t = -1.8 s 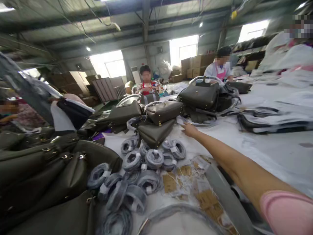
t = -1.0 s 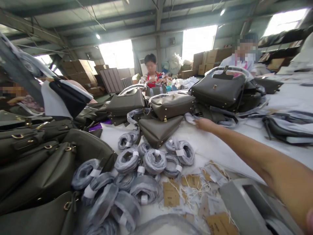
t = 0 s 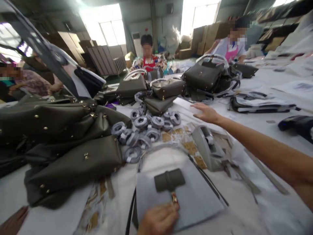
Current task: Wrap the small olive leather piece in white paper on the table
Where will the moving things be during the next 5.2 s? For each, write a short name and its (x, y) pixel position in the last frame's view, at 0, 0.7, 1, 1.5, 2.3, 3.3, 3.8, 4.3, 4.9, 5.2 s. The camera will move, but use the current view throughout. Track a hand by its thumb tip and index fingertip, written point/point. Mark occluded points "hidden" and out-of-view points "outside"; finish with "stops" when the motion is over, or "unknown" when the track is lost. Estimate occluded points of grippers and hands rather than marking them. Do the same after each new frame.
white rectangular foam pad: (186, 108) (166, 211) (167, 215) (177, 219) (179, 209) (177, 208) (181, 208) (179, 203) (187, 206) (179, 206)
olive leather handbag covered in white paper: (167, 173) (169, 201) (170, 204) (174, 209) (173, 198) (173, 198) (173, 198) (177, 203) (179, 215) (178, 213)
right hand: (194, 118)/(188, 111) (198, 218)/(174, 222) (193, 228)/(174, 226) (193, 233)/(179, 229) (191, 149)/(186, 148) outside outside outside outside outside

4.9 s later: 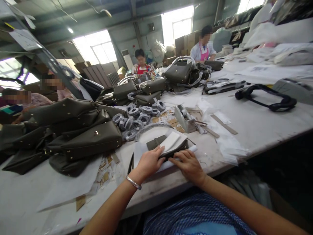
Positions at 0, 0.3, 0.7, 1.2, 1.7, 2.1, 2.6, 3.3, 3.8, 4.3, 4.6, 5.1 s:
white rectangular foam pad: (165, 145) (162, 148) (160, 150) (160, 161) (159, 158) (159, 157) (160, 156) (157, 155) (152, 151) (156, 156) (157, 161) (161, 166)
olive leather handbag covered in white paper: (159, 148) (159, 147) (159, 147) (159, 152) (159, 152) (159, 152) (158, 154) (157, 153) (152, 149) (154, 153) (153, 158) (157, 163)
thin translucent wrapping strip: hidden hidden hidden hidden (229, 147) (227, 145) (196, 162) (203, 165) (193, 189) (182, 173) stops
left hand: (163, 159)/(164, 147) (165, 164)/(164, 148) (162, 160)/(167, 149) (162, 167)/(171, 156) (161, 166)/(170, 155) (162, 166)/(169, 154) (164, 166)/(169, 154) (163, 166)/(165, 155) (156, 164)/(153, 152) (160, 166)/(164, 156) (162, 172)/(166, 160) (169, 176)/(170, 164)
right hand: (176, 161)/(168, 158) (177, 160)/(170, 157) (179, 150)/(171, 148) (179, 158)/(172, 155) (226, 134)/(223, 130) (223, 138)/(219, 138) (192, 160)/(191, 160) (197, 150)/(195, 150) (181, 185)/(173, 167) (185, 145)/(180, 147) (169, 134)/(167, 134) (153, 137)/(155, 136)

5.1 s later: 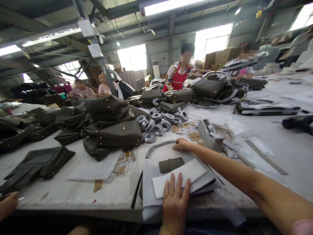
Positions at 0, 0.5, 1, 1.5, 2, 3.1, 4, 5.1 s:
white rectangular foam pad: (179, 178) (175, 165) (173, 164) stops
olive leather handbag covered in white paper: (174, 173) (172, 163) (171, 161) (173, 161) (173, 161) (170, 158) (171, 160) (173, 161)
thin translucent wrapping strip: (229, 208) (229, 208) (229, 208) (229, 208) (229, 208) (229, 208) (200, 182) (219, 192)
left hand: (186, 192)/(190, 180) (180, 178)/(185, 167) (179, 174)/(182, 164) (195, 179)/(194, 163) (194, 178)/(194, 164) (189, 178)/(191, 166) (189, 180)/(192, 168) (196, 176)/(192, 166)

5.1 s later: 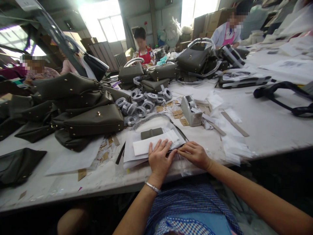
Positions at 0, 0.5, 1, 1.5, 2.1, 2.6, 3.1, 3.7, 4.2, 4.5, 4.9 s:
thin translucent wrapping strip: (185, 166) (185, 168) (183, 163) (185, 167) (185, 157) (173, 143) (171, 142) (173, 141) stops
left hand: (175, 150)/(172, 142) (173, 150)/(173, 142) (173, 151)/(173, 142) (172, 151)/(173, 142) (172, 152)/(174, 144) (169, 151)/(171, 146) (168, 150)/(170, 145) (168, 151)/(171, 143) (167, 151)/(171, 143) stops
right hand: (180, 153)/(176, 153) (191, 175)/(182, 162) (184, 167)/(179, 159) (188, 169)/(181, 169) (187, 159)/(183, 161) (167, 138)/(168, 138) (168, 136)/(164, 133) (171, 131)/(168, 128) (198, 106)/(199, 110) (211, 115)/(213, 117) (195, 103)/(195, 109)

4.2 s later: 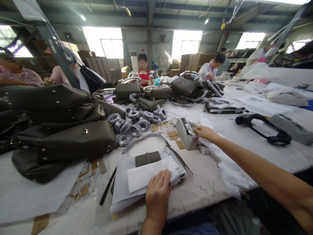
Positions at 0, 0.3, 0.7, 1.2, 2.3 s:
right hand: (194, 130)/(194, 134) (206, 139)/(208, 141) (190, 127)/(191, 132) (193, 122)/(192, 127) (213, 157)/(207, 159)

